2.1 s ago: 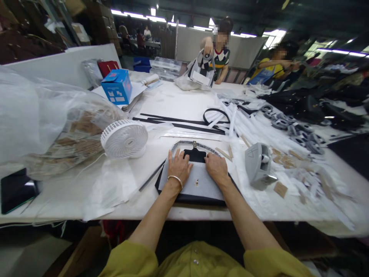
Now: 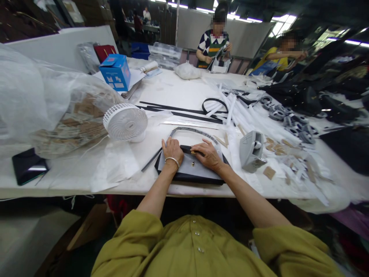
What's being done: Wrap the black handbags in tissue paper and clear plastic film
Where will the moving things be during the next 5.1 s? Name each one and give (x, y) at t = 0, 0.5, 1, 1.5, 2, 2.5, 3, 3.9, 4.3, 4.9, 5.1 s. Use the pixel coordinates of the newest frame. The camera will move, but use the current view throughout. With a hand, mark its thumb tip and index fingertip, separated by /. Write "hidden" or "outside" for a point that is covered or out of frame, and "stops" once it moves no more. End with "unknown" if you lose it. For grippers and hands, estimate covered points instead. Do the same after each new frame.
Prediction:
left hand: (177, 146)/(179, 143) (185, 148)/(186, 148) (190, 179)/(196, 175) (200, 180)/(201, 173) (195, 174)/(196, 172) (193, 165)/(194, 164) (193, 169)/(198, 169) (189, 174)/(197, 174) (187, 173)/(196, 172) (192, 154)/(192, 150) (191, 159)/(187, 147)
right hand: (196, 153)/(190, 151) (194, 166)/(190, 160) (199, 162)/(196, 160) (200, 167)/(196, 167) (199, 168)/(195, 167) (196, 170)/(197, 165) (199, 170)/(197, 167) (196, 166)/(198, 168) (197, 167)/(196, 167) (200, 159)/(207, 151) (202, 163)/(207, 151)

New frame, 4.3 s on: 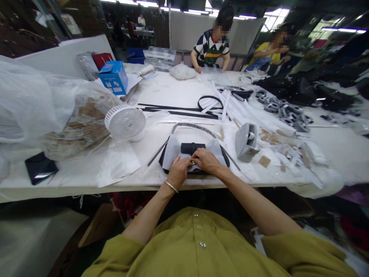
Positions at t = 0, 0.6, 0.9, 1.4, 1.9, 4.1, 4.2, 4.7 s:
long white paper strip: hidden hidden hidden hidden hidden (203, 103) (193, 130) (183, 179)
left hand: (185, 166)/(193, 164) (189, 147)/(188, 144) (188, 153)/(184, 142) (188, 149)/(185, 142) (189, 164)/(193, 152) (190, 167)/(198, 154) (190, 167)/(196, 156) (198, 168)/(200, 159)
right hand: (194, 159)/(193, 160) (196, 151)/(203, 144) (198, 155)/(203, 145) (204, 159)/(203, 148) (205, 166)/(196, 155) (236, 128)/(231, 120) (236, 152)/(229, 144) (221, 177)/(216, 173)

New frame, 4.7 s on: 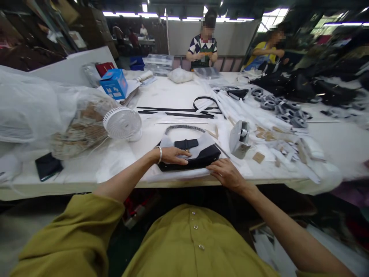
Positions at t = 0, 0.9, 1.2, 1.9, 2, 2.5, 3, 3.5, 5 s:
black handbag with white tissue cover: (187, 154) (185, 154) (184, 152) (185, 151) (185, 151) (185, 151) (185, 149) (184, 147) (180, 145)
long white paper strip: (176, 175) (185, 177) (185, 177) (185, 177) (185, 177) (183, 177) (189, 161) (187, 160) (171, 154)
left hand: (187, 163)/(191, 155) (185, 167)/(194, 157) (184, 165)/(192, 156) (177, 165)/(187, 156) (178, 167)/(187, 158) (180, 164)/(187, 155) (178, 160)/(188, 151) (182, 159)/(188, 150) (182, 152)/(186, 147)
right hand: (211, 172)/(207, 169) (205, 162)/(196, 156) (203, 159)/(194, 159) (202, 164)/(192, 159) (202, 165)/(192, 160) (192, 175)/(191, 157) (196, 163)/(191, 151) (196, 161)/(189, 151) (192, 155)/(186, 149)

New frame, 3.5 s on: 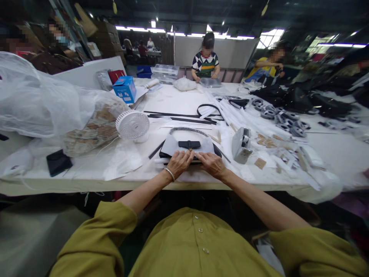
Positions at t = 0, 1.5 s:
long white paper strip: (193, 162) (177, 156)

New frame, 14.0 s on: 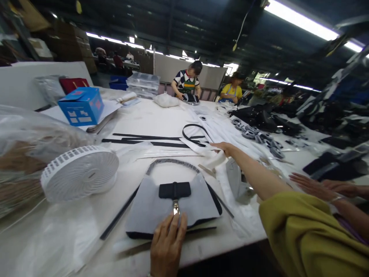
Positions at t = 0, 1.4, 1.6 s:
black handbag with white tissue cover: (174, 205) (177, 197) (180, 200)
long white paper strip: (151, 241) (186, 200) (191, 206)
left hand: (179, 230)/(186, 215) (167, 215)/(169, 201) (168, 218)/(172, 204)

